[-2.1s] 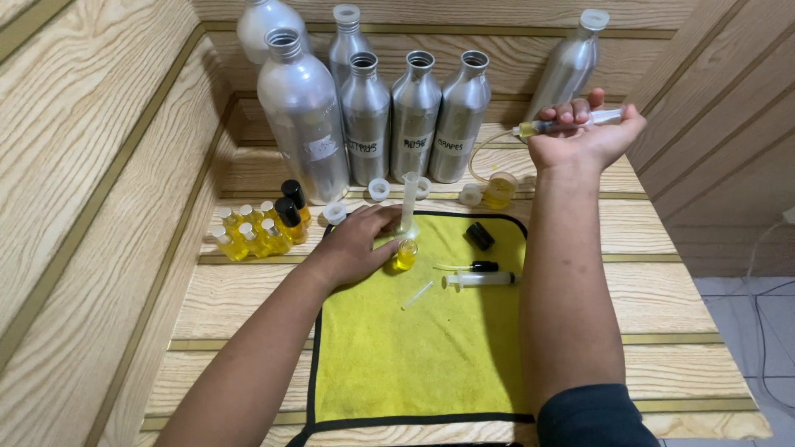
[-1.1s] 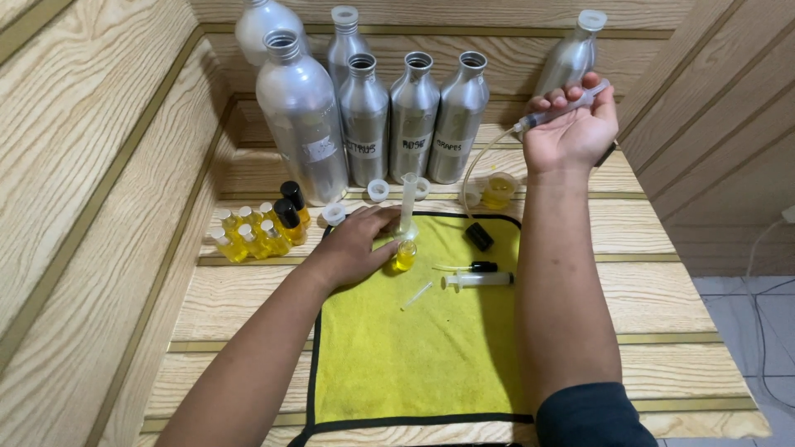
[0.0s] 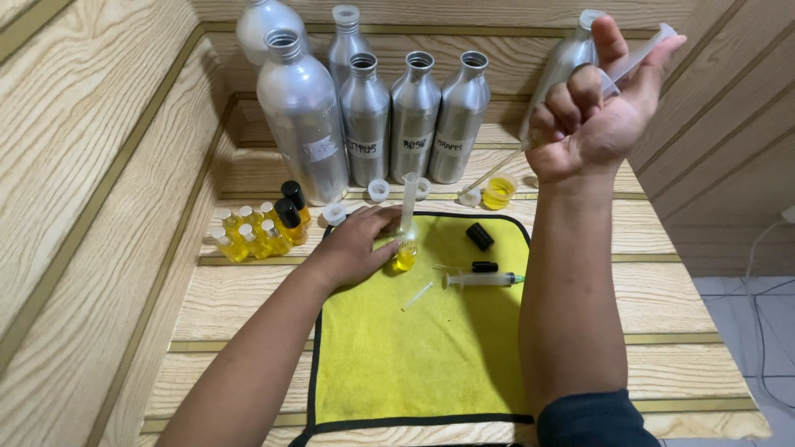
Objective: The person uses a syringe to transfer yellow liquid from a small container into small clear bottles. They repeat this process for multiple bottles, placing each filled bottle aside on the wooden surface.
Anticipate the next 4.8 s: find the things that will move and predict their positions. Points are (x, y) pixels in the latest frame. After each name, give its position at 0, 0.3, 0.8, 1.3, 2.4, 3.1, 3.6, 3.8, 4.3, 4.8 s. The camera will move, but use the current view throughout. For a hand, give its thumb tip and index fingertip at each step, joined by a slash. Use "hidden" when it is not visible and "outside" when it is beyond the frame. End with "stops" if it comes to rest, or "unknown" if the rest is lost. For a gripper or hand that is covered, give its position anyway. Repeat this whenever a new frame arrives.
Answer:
syringe with long flexible tube: (596, 89) (584, 90) (569, 96) (574, 94) (556, 99) (550, 100) (550, 98) (530, 101) (539, 94) (550, 96)
right hand: (679, 51)/(599, 25) (698, 44)/(585, 22) (661, 49)/(548, 58) (674, 43)/(556, 57) (614, 46)/(556, 58) (577, 60)/(556, 68) (577, 59)/(558, 72) (569, 68)/(543, 64) (570, 49)/(546, 55) (604, 41)/(549, 33)

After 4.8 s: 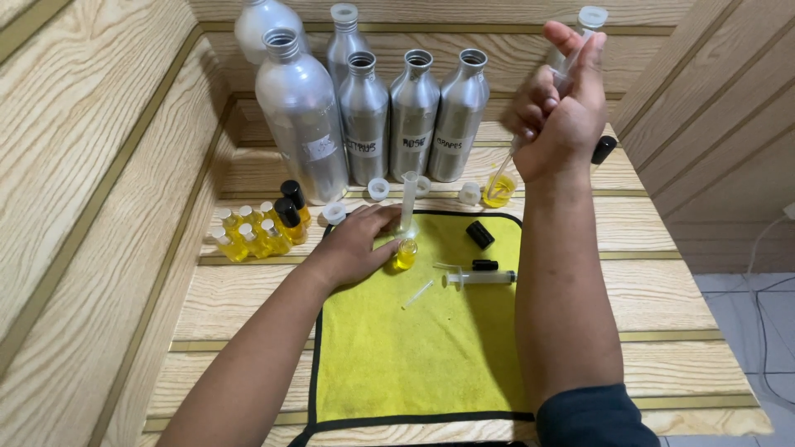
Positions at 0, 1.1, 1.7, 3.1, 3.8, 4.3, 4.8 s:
syringe with long flexible tube: (549, 94) (561, 85) (489, 101) (439, 212) stops
clear plastic measuring cylinder: (409, 205) (409, 205) (409, 205) (459, 171) (427, 195) stops
small open glass bottle of yellow liquid: (405, 255) (405, 255) (405, 255) (389, 218) (394, 219) stops
left hand: (404, 242)/(405, 211) (406, 240)/(407, 212) (396, 221)/(389, 222) (400, 236)/(398, 207) (407, 235)/(409, 197) (407, 236)/(409, 202) (407, 237)/(407, 205)
right hand: (603, 39)/(548, 31) (621, 39)/(569, 43) (475, 71)/(471, 74) (458, 180)/(456, 162) (450, 197)/(431, 178) stops

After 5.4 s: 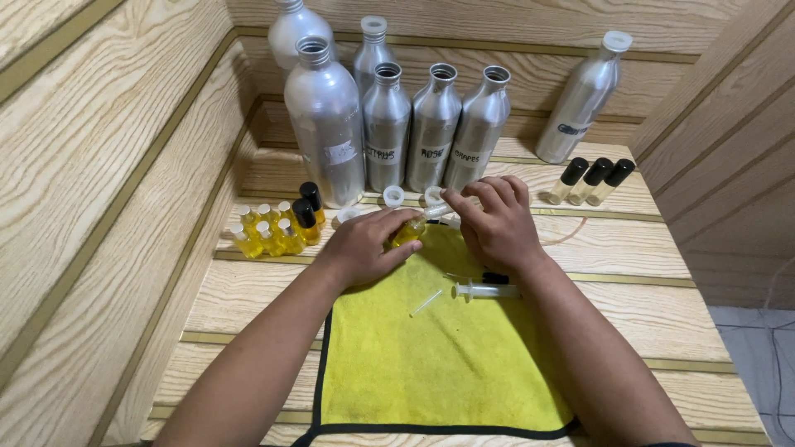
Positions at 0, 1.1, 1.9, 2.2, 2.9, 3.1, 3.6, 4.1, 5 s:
left hand: (417, 248)/(419, 217) (418, 249)/(420, 218) (419, 246)/(420, 218) (419, 248)/(421, 217) (419, 248)/(420, 220) (419, 248)/(420, 218) (419, 248)/(422, 220) (418, 248)/(421, 219) (421, 261)/(415, 238)
right hand: (468, 211)/(446, 192) (468, 212)/(447, 196) (468, 212)/(447, 194) (469, 212)/(446, 194) (467, 212)/(445, 194) (468, 212)/(445, 193) (469, 212)/(446, 195) (471, 212)/(447, 194) (430, 232)/(437, 211)

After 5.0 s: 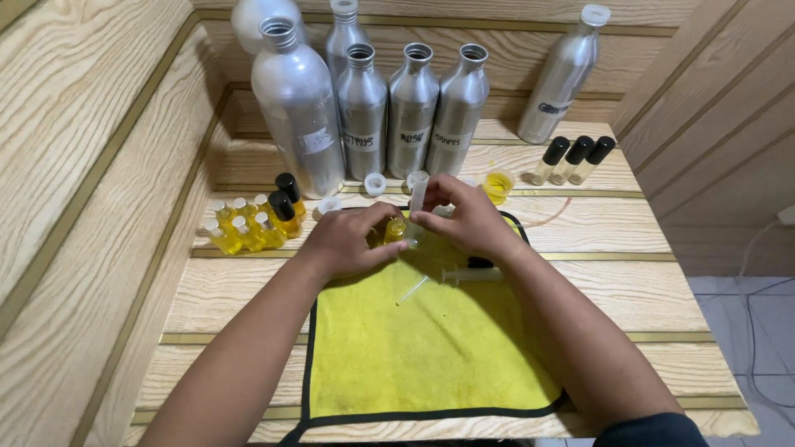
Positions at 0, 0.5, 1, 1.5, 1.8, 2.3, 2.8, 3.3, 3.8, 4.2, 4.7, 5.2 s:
small open glass bottle of yellow liquid: (394, 231) (398, 239) (395, 240) (395, 235) (400, 236) (412, 243) (416, 245) (424, 249) (422, 247) (421, 253) stops
syringe with green needle: (473, 276) (473, 276) (473, 276) (490, 269) (475, 198) (483, 165) (468, 178) (466, 184) (461, 183) (466, 188) stops
left hand: (404, 248)/(398, 224) (405, 254)/(405, 229) (399, 257)/(396, 233) (401, 251)/(395, 230) (406, 251)/(404, 237) (418, 259)/(412, 234) (423, 260)/(417, 236) (431, 262)/(425, 242) (429, 260)/(421, 243) (434, 263)/(424, 246) stops
right hand: (412, 218)/(419, 197) (482, 182)/(483, 179) (454, 290)/(450, 272) (458, 266)/(458, 261) (469, 172)/(465, 168) (512, 139)/(497, 133) (499, 148)/(480, 140) (490, 148)/(469, 142) (487, 152)/(463, 144) (487, 153)/(466, 152) (478, 150)/(453, 137) (492, 145)/(470, 128)

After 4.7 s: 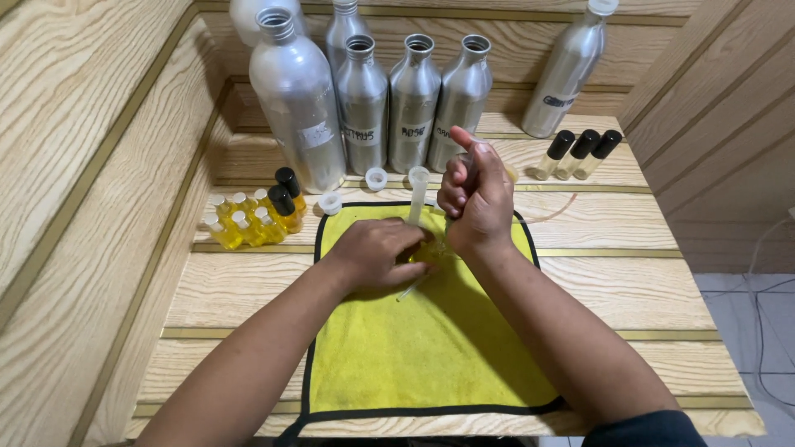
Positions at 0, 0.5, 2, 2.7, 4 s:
syringe with green needle: (467, 183) (471, 181) (506, 178) (480, 175) (464, 186)
left hand: (435, 261)/(425, 249) (435, 260)/(425, 247) (424, 254)/(418, 239) (424, 252)/(418, 234) (430, 265)/(422, 246)
right hand: (480, 145)/(456, 131) (495, 140)/(473, 122) (543, 145)/(512, 143) (511, 151)/(489, 140) (492, 139)/(466, 127)

